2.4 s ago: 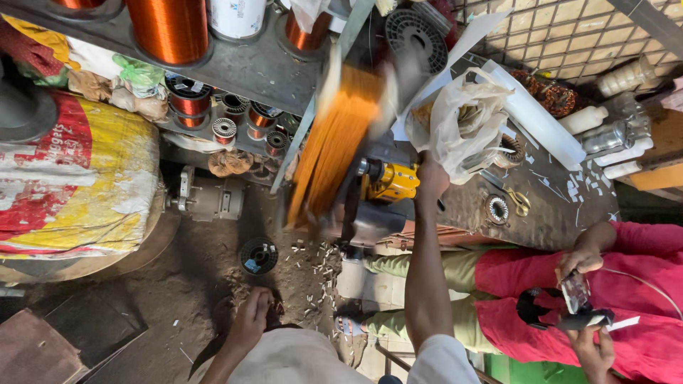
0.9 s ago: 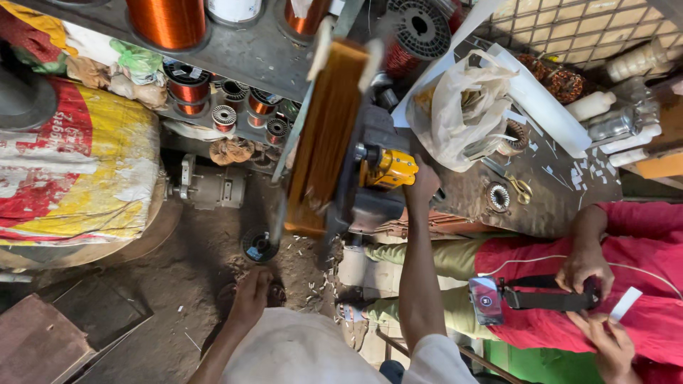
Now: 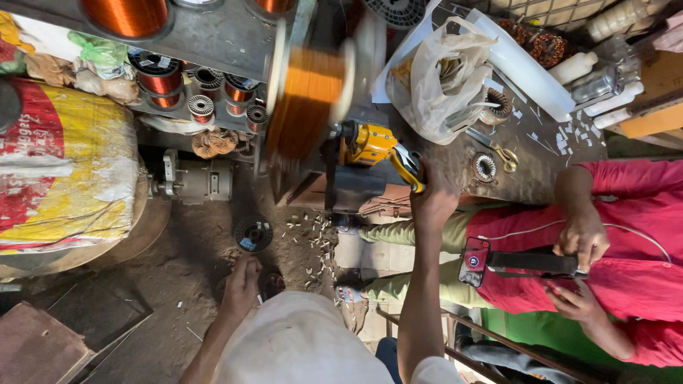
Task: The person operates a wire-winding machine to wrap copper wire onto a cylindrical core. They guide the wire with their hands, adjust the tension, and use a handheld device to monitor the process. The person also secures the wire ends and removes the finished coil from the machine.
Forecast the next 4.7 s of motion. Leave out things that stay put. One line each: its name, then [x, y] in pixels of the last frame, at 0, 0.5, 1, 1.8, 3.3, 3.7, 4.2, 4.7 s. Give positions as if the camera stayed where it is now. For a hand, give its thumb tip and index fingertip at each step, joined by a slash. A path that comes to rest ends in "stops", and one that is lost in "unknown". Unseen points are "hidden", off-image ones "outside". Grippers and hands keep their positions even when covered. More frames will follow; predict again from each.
copper wire coil on winding former: [305, 105] [291, 125] [311, 121] [318, 141] [305, 92] [295, 112] [304, 121] [304, 121]
yellow crank handle: [408, 173] [412, 145] [405, 129] [396, 134] [388, 152] [391, 147] [402, 156] [402, 156]
right hand: [422, 171]/[422, 160] [435, 132]/[433, 119] [418, 116]/[415, 103] [397, 133]/[397, 129] [387, 160]/[390, 158] [392, 166]/[390, 157] [357, 224]/[338, 214] [312, 195]/[305, 187]

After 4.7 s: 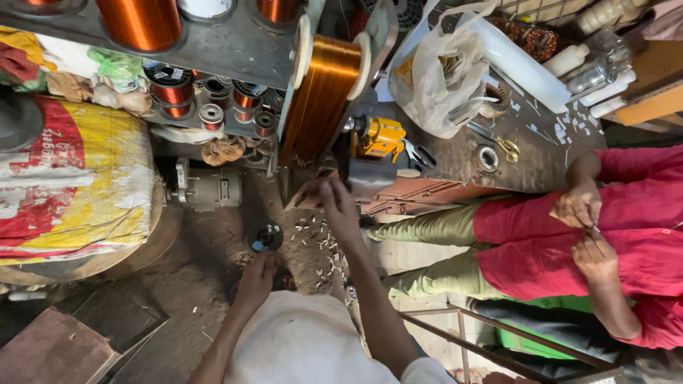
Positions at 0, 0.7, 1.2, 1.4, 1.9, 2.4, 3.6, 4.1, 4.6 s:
copper wire coil on winding former: [320, 98] [330, 102] [330, 108] [326, 109] [327, 112] [335, 87] [333, 80] [320, 86] [326, 87]
short thin silver tie wire: hidden hidden hidden hidden hidden hidden [374, 87] [339, 93] [349, 103]
left hand: [273, 259]/[279, 258] [286, 150]/[288, 146] [301, 153]/[302, 147] [305, 153]/[301, 149] [307, 156]/[303, 150] [295, 169]/[287, 170] [306, 160]/[300, 132] [304, 160]/[296, 134] [302, 152]/[305, 135]
right hand: [322, 183]/[315, 178] [287, 228]/[283, 223] [285, 233]/[281, 226] [289, 241]/[292, 231] [303, 201]/[310, 168] [432, 169]/[431, 163] [380, 134]/[377, 122] [330, 134]/[324, 121] [328, 139]/[323, 124]

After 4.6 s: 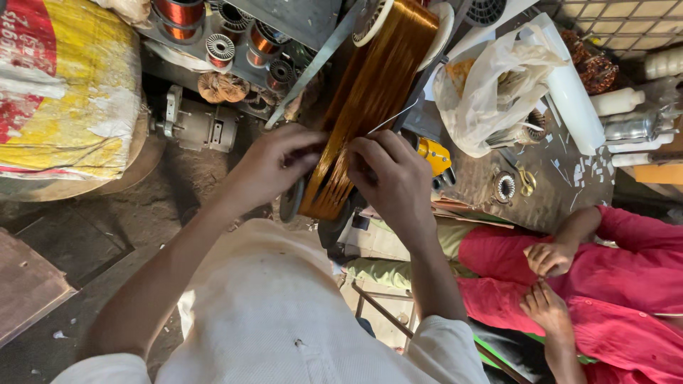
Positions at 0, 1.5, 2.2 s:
short thin silver tie wire: [386, 122] [329, 147] [320, 144]
left hand: [317, 161]/[324, 141] [324, 151]/[319, 140] [306, 141]/[311, 140]
right hand: [352, 162]/[352, 146] [339, 156]/[337, 139] [337, 165]/[333, 148]

